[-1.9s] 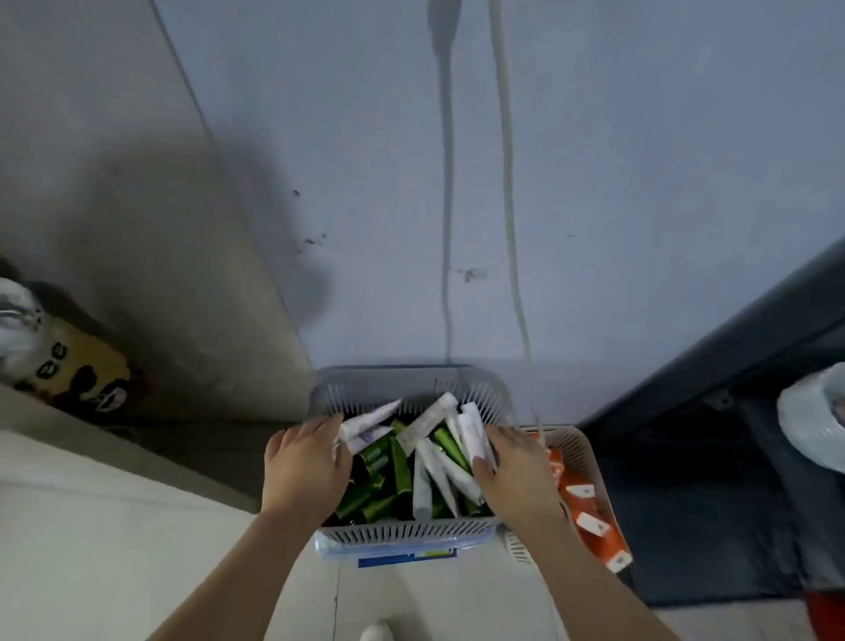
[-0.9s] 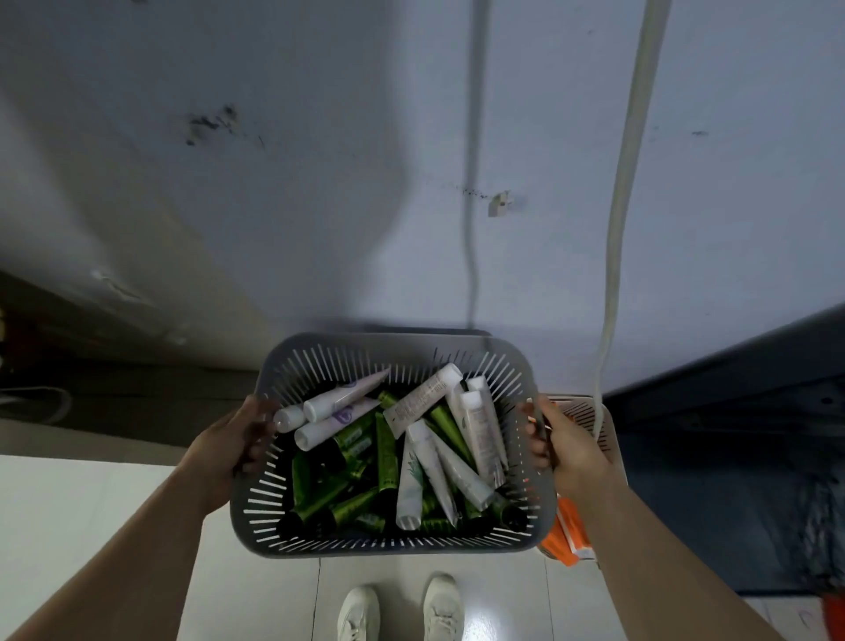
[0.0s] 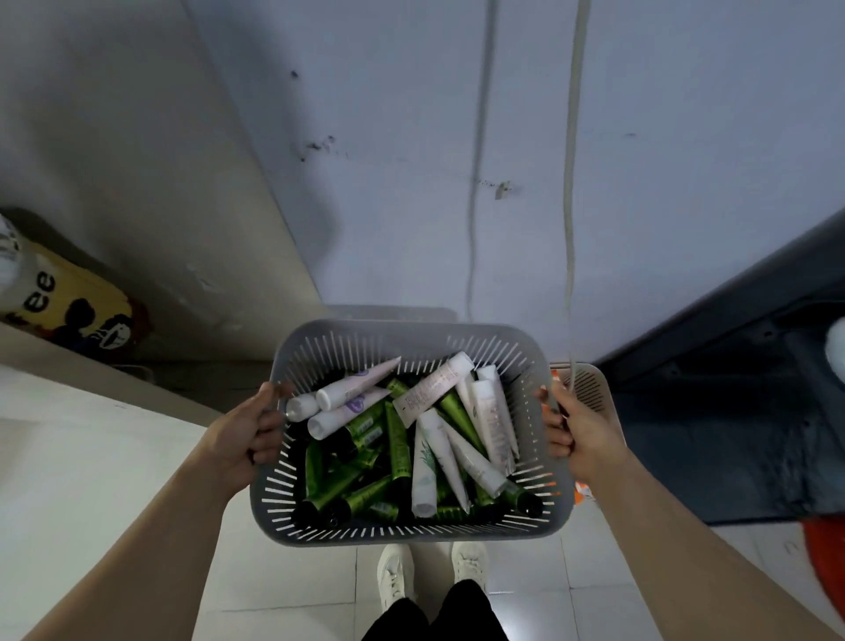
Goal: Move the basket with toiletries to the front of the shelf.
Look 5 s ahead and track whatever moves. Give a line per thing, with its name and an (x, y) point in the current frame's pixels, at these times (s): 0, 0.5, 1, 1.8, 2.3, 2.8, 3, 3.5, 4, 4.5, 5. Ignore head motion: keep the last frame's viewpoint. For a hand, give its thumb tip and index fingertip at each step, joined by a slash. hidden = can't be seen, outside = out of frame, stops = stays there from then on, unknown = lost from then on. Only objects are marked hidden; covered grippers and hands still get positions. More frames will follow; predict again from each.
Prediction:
gray slotted plastic basket: (412, 434) (500, 547) outside outside outside hidden hidden hidden hidden hidden hidden
left hand: (273, 380)/(291, 391) (358, 439)/(381, 455) (662, 598)/(674, 630) outside outside unknown
right hand: (551, 378)/(536, 395) (694, 536)/(677, 558) outside unknown

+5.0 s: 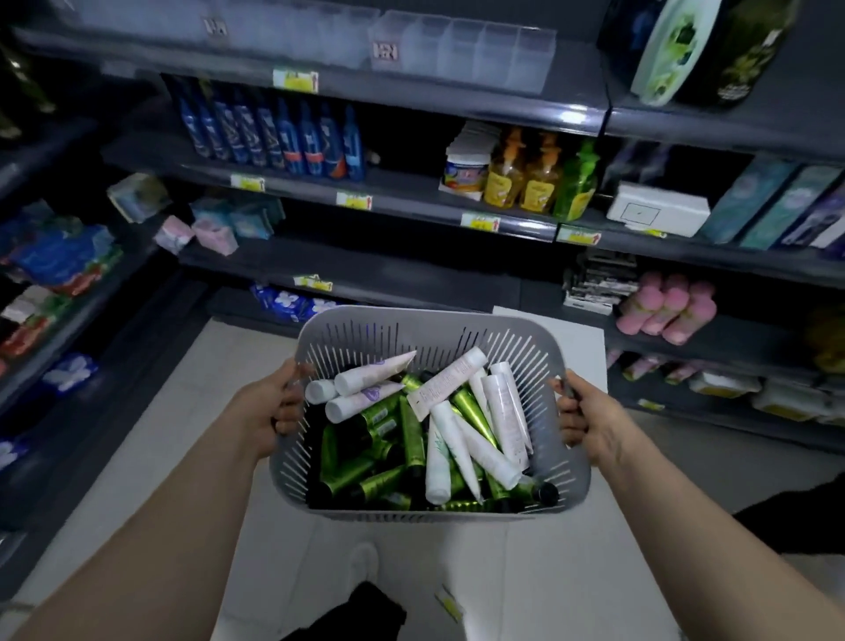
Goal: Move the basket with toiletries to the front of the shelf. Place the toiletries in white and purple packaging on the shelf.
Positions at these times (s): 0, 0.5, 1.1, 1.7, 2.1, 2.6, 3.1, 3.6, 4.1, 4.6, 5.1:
gray slotted plastic basket: (430, 414) (490, 326) (557, 304) (577, 304) (578, 308) (578, 295) (575, 305) stops
white and purple tube: (374, 371) (374, 371) (374, 371) (374, 371) (374, 371) (374, 371) (374, 371) (569, 296) (555, 268) (566, 200) (539, 35)
white and purple tube: (446, 382) (446, 382) (446, 382) (446, 382) (446, 382) (446, 382) (446, 382) (594, 319) (592, 319) (615, 256) (620, 48)
left hand: (295, 359)/(316, 373) (408, 250)/(419, 266) (491, 237)/(500, 251) (529, 237)/(535, 248) (533, 241)/(537, 253) (548, 231)/(546, 235) (563, 269)/(570, 262) (561, 289)/(562, 286) (550, 261)/(552, 256) (557, 225)/(563, 212) (537, 48)/(540, 77)
right hand: (565, 370)/(556, 385) (616, 346)/(604, 355) (674, 333)/(659, 337) (684, 346)/(667, 347) (686, 353)/(667, 352) (649, 322)/(675, 328) (599, 325)/(620, 313) (601, 337)/(616, 322) (605, 338)/(604, 325) (616, 291)/(625, 286) (603, 113)/(610, 104)

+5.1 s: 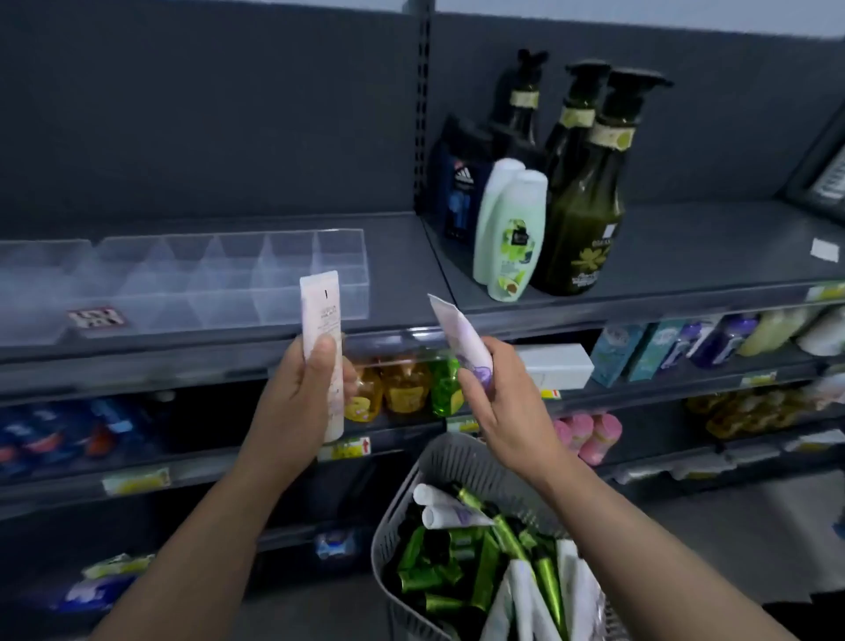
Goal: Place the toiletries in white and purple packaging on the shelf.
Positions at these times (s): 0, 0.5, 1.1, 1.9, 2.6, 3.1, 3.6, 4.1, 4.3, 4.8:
white and purple tube: (323, 354) (49, 186) (75, 187) (107, 225) (99, 208) stops
white and purple tube: (465, 346) (273, 177) (173, 155) (145, 173) (80, 252) stops
white and purple tube: (456, 518) (456, 518) (456, 518) (456, 518) (456, 518) (456, 518) (456, 518) (456, 518) (456, 518) (475, 513)
white and purple tube: (585, 597) (585, 597) (585, 597) (585, 597) (585, 597) (585, 597) (585, 597) (585, 597) (584, 586) (581, 561)
left hand: (333, 328)/(354, 353) (59, 177)/(62, 170) (102, 201)/(81, 179) (116, 233)/(102, 217) outside outside (255, 265)/(265, 227) (478, 470)/(479, 449) (480, 499)/(475, 487) (456, 507)/(461, 507)
right hand: (461, 370)/(465, 346) (254, 187)/(256, 182) (159, 156)/(158, 147) (134, 168)/(136, 149) (74, 256)/(73, 229) (105, 235)/(126, 201) (344, 312)/(360, 277) (557, 525)/(563, 495) (564, 561)/(563, 538) (559, 581)/(557, 560)

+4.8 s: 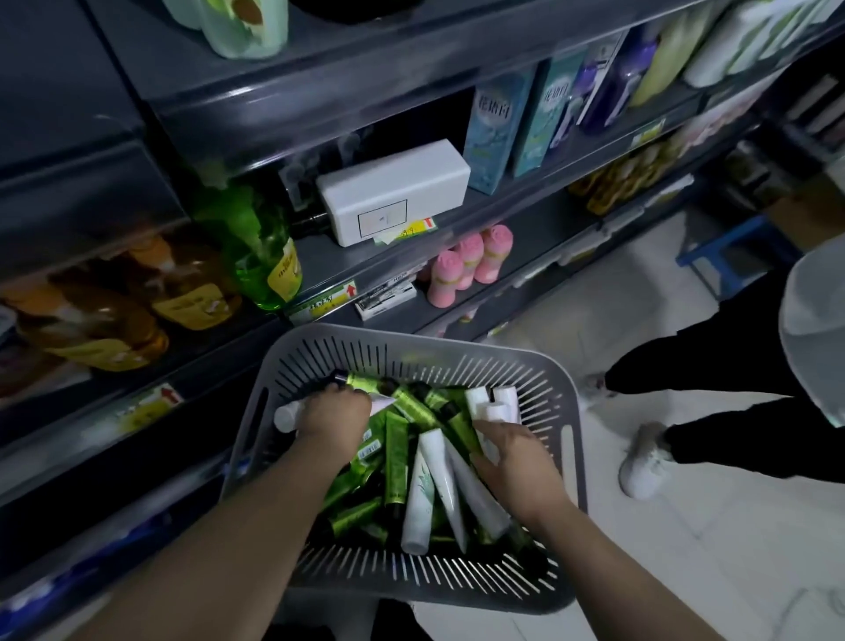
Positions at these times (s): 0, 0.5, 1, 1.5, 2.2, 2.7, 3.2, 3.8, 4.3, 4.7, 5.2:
white and purple tube: (370, 404) (349, 399) (318, 389) (32, 378) hidden hidden hidden hidden hidden hidden hidden
white and purple tube: (495, 420) (497, 432) (458, 407) (270, 376) hidden hidden hidden hidden hidden hidden hidden
left hand: (343, 411)/(352, 404) (349, 425)/(350, 397) (332, 403)/(335, 396) outside unknown
right hand: (476, 450)/(470, 425) (492, 444)/(504, 412) (461, 430)/(463, 396) (281, 430)/(283, 370) unknown

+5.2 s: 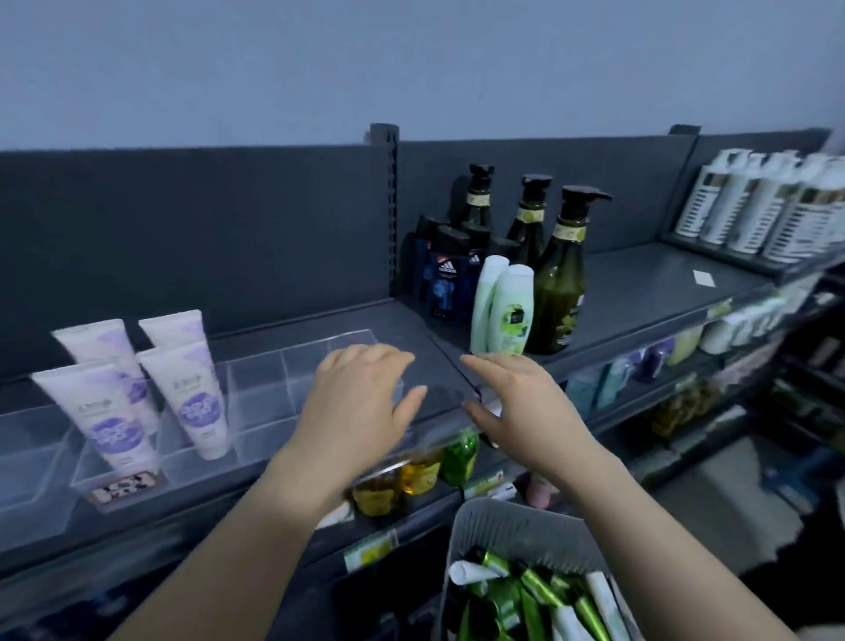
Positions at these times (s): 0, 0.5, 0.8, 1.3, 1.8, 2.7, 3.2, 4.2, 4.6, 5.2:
white and green tube: outside outside outside outside outside (525, 593) (438, 477) (243, 327) (236, 353) (225, 338)
white and green tube: outside outside outside outside (593, 621) (588, 546) (503, 433) (300, 315) (276, 341) (275, 383)
left hand: (426, 380)/(417, 345) (554, 526)/(545, 507) (554, 590)/(542, 574) (548, 636)/(536, 624) (554, 634)/(539, 624) (541, 582)/(529, 558) (440, 444)/(432, 421) (249, 302)/(243, 282) (238, 321)/(235, 306) (199, 283)/(197, 279)
right hand: (464, 401)/(462, 354) (627, 560)/(619, 522) (624, 614)/(613, 586) outside (599, 638)/outside (613, 560)/(608, 549) (508, 420)/(518, 415) (294, 294)/(296, 272) (267, 318)/(270, 300) (265, 354)/(252, 340)

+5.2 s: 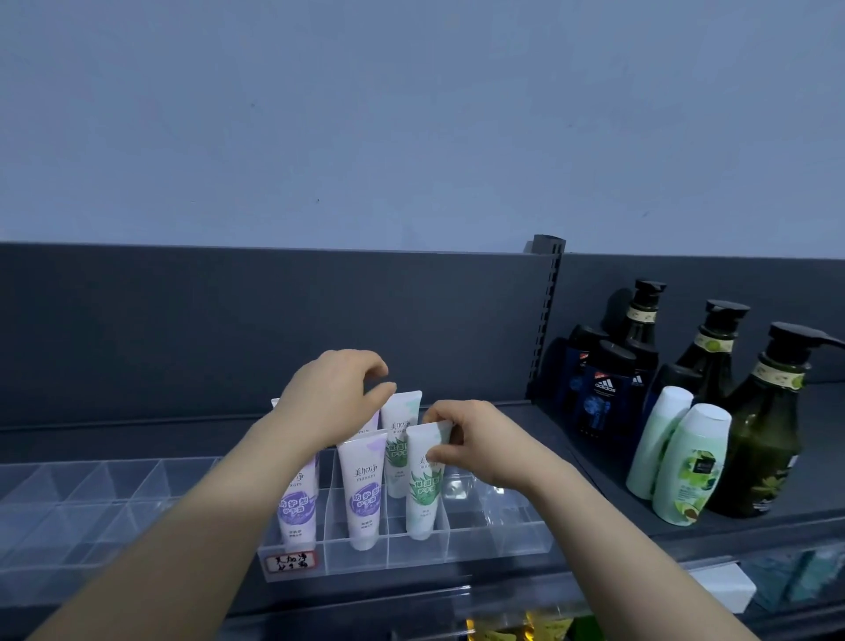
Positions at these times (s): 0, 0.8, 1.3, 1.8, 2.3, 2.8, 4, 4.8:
white and green tube: outside outside outside outside outside outside (654, 610) (482, 392)
white and green tube: outside outside outside outside outside outside outside (594, 424)
left hand: (391, 378)/(386, 371) (597, 460)/(581, 422) outside outside outside outside (668, 572)/(660, 566) (484, 378)/(481, 359)
right hand: (432, 455)/(425, 440) (603, 494)/(601, 429) outside outside outside outside (760, 602)/(733, 584) (569, 415)/(570, 389)

